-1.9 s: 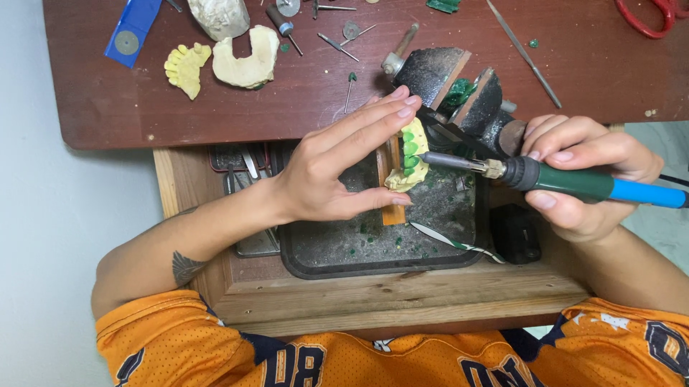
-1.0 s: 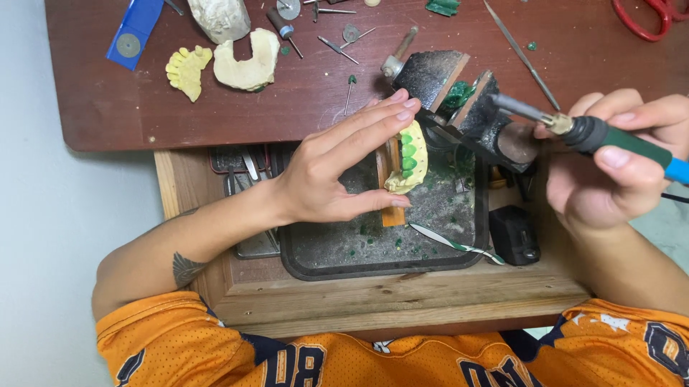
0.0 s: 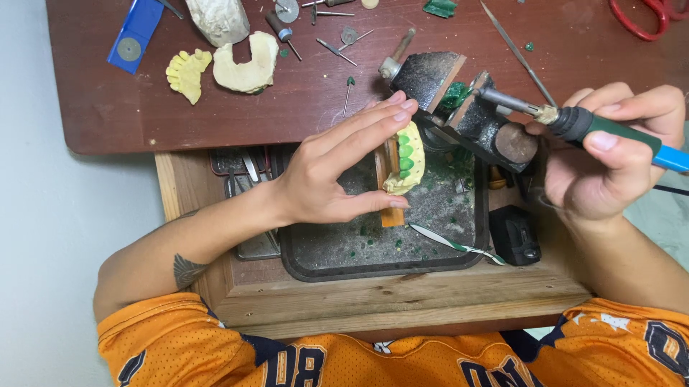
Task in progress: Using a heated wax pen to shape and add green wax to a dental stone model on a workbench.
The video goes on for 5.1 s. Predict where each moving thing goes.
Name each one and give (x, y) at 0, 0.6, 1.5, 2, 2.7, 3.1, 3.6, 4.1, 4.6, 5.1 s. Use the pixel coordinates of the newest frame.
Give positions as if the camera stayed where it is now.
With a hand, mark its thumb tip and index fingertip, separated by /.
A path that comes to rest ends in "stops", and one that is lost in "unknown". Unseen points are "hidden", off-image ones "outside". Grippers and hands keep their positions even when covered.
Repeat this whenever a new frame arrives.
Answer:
green and blue heated wax pen: (607, 131) (611, 135) (554, 182) stops
right hand: (599, 136)/(622, 111) (603, 141)/(625, 117) (528, 194)/(557, 164) (529, 197)/(560, 165) (525, 195)/(557, 164) (525, 194)/(557, 163) (528, 195)/(558, 165) stops

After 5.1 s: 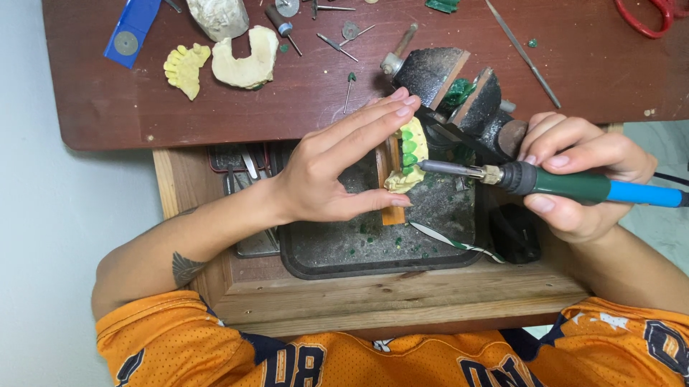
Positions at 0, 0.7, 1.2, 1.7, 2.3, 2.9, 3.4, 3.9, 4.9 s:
green and blue heated wax pen: (558, 183) (560, 182) (557, 183) (575, 178) (612, 133) (612, 132) (611, 131) (580, 170) (557, 179)
right hand: (533, 199)/(562, 167) (533, 198)/(564, 165) (531, 198)/(562, 166) (550, 193)/(579, 160) (604, 137)/(623, 113) (605, 133)/(627, 111) (605, 133)/(627, 111) (560, 183)/(585, 152) (529, 192)/(561, 163)

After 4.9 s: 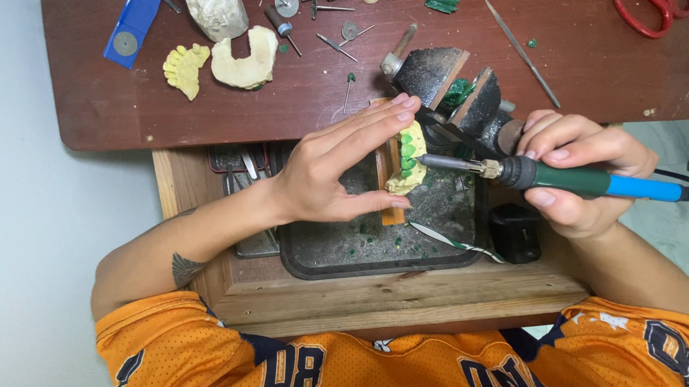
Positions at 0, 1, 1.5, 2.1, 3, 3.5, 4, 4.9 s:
green and blue heated wax pen: (557, 178) (556, 177) (559, 177) (562, 176) (609, 129) (610, 129) (612, 131) (559, 181)
right hand: (529, 192)/(560, 162) (528, 190)/(562, 161) (530, 190)/(563, 161) (533, 189)/(565, 160) (603, 135)/(621, 108) (605, 132)/(624, 107) (607, 132)/(624, 109) (533, 196)/(563, 165)

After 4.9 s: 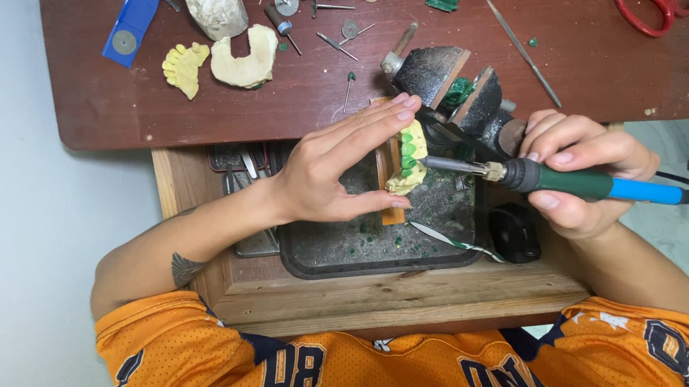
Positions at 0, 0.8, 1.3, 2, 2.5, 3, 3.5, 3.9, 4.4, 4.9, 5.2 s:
green and blue heated wax pen: (560, 181) (557, 180) (555, 180) (557, 179) (555, 177) (558, 177) (612, 135) (606, 132) stops
right hand: (533, 196)/(564, 165) (531, 196)/(562, 165) (529, 197)/(561, 167) (529, 194)/(561, 163) (526, 192)/(560, 162) (530, 191)/(563, 162) (605, 140)/(624, 115) stops

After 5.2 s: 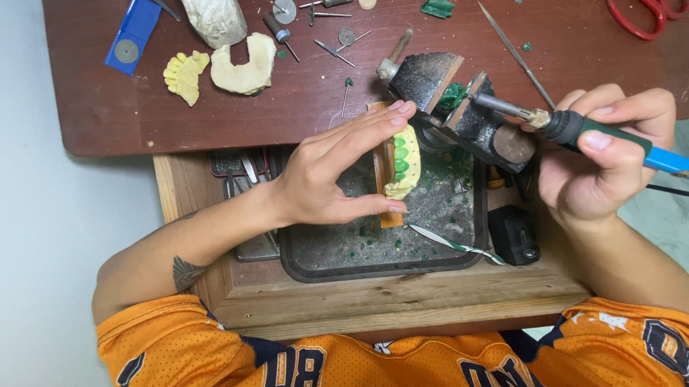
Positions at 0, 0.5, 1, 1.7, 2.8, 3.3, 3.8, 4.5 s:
green and blue heated wax pen: (599, 133) (591, 163) (553, 178) (550, 179) (552, 178) (609, 138) (601, 133) (601, 132)
right hand: (595, 136)/(614, 119) (572, 172)/(597, 143) (528, 190)/(557, 163) (526, 192)/(556, 165) (526, 191)/(556, 163) (600, 144)/(619, 120) (595, 137)/(616, 116) (597, 136)/(616, 117)

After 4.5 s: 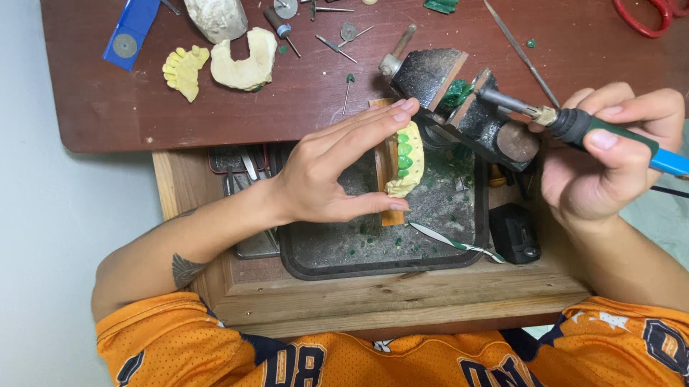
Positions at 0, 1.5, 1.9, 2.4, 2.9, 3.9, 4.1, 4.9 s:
green and blue heated wax pen: (606, 132) (558, 179) (558, 176) (559, 177) (592, 164) (603, 133) (604, 133) (587, 171)
right hand: (602, 136)/(621, 117) (532, 192)/(563, 163) (532, 190)/(563, 163) (533, 190)/(564, 162) (570, 175)/(600, 145) (593, 139)/(615, 117) (595, 138)/(618, 115) (564, 181)/(593, 152)

